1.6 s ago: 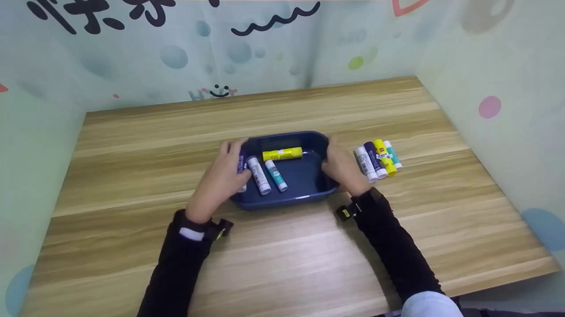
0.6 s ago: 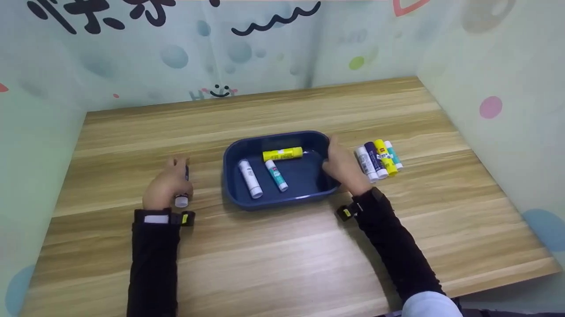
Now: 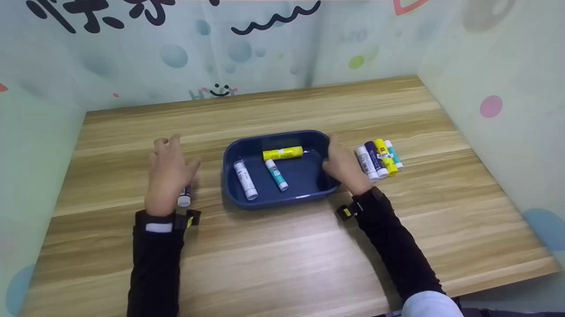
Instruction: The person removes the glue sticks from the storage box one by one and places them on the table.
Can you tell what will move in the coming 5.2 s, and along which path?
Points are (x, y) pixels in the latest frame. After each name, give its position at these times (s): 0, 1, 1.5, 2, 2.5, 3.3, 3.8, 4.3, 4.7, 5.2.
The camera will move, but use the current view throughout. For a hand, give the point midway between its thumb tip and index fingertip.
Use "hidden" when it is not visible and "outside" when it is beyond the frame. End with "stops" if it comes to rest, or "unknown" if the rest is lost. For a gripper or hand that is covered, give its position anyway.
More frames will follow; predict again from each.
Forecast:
white glue stick: (245, 180) (250, 172) (252, 169) (244, 155) (201, 158) (173, 183) (184, 182) stops
teal and white glue stick: (276, 174) (276, 174) (276, 174) (276, 174) (276, 174) (276, 174) (276, 174) (276, 174) (266, 180) (259, 182)
left hand: (187, 142) (256, 168) (258, 168) (252, 148) (208, 147) (169, 168) (173, 150) (253, 162) (270, 169) (263, 175)

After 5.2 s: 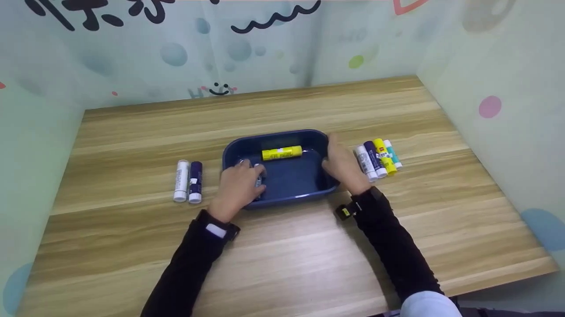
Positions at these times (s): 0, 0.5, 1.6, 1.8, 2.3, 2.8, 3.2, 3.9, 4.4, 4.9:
teal and white glue stick: (259, 180) (247, 160) (165, 174) (165, 180) stops
yellow glue stick: (282, 153) (282, 153) (282, 153) (282, 153) (282, 153) (282, 153) (282, 153) (282, 153) (288, 192) (286, 188)
left hand: (262, 174) (249, 153) (169, 163) (166, 171) (162, 166) (172, 146) (227, 149) (278, 176) (277, 187) (274, 186)

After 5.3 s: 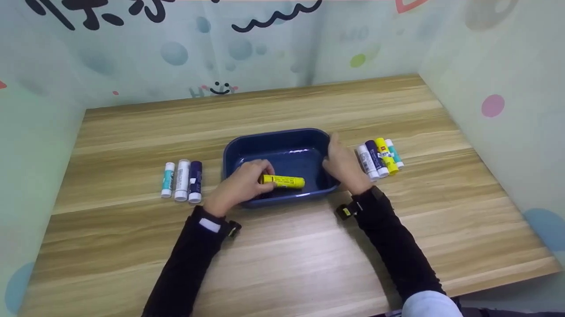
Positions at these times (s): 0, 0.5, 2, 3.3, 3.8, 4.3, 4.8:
yellow glue stick: (282, 181) (242, 162) (150, 181) (162, 179) (155, 180) stops
dark blue plastic storage box: (282, 167) (282, 167) (282, 167) (282, 167) (283, 167) (282, 165) (277, 155)
left hand: (272, 175) (238, 152) (148, 182) (167, 159) (223, 185) (224, 186) (221, 172)
right hand: (328, 142) (329, 141) (328, 142) (328, 136) (341, 166) (339, 166) (330, 153)

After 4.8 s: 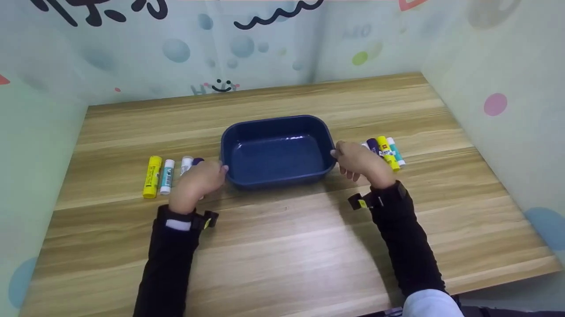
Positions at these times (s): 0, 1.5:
dark blue plastic storage box: (279, 152) (273, 125)
left hand: (222, 169) (223, 131)
right hand: (332, 151) (327, 116)

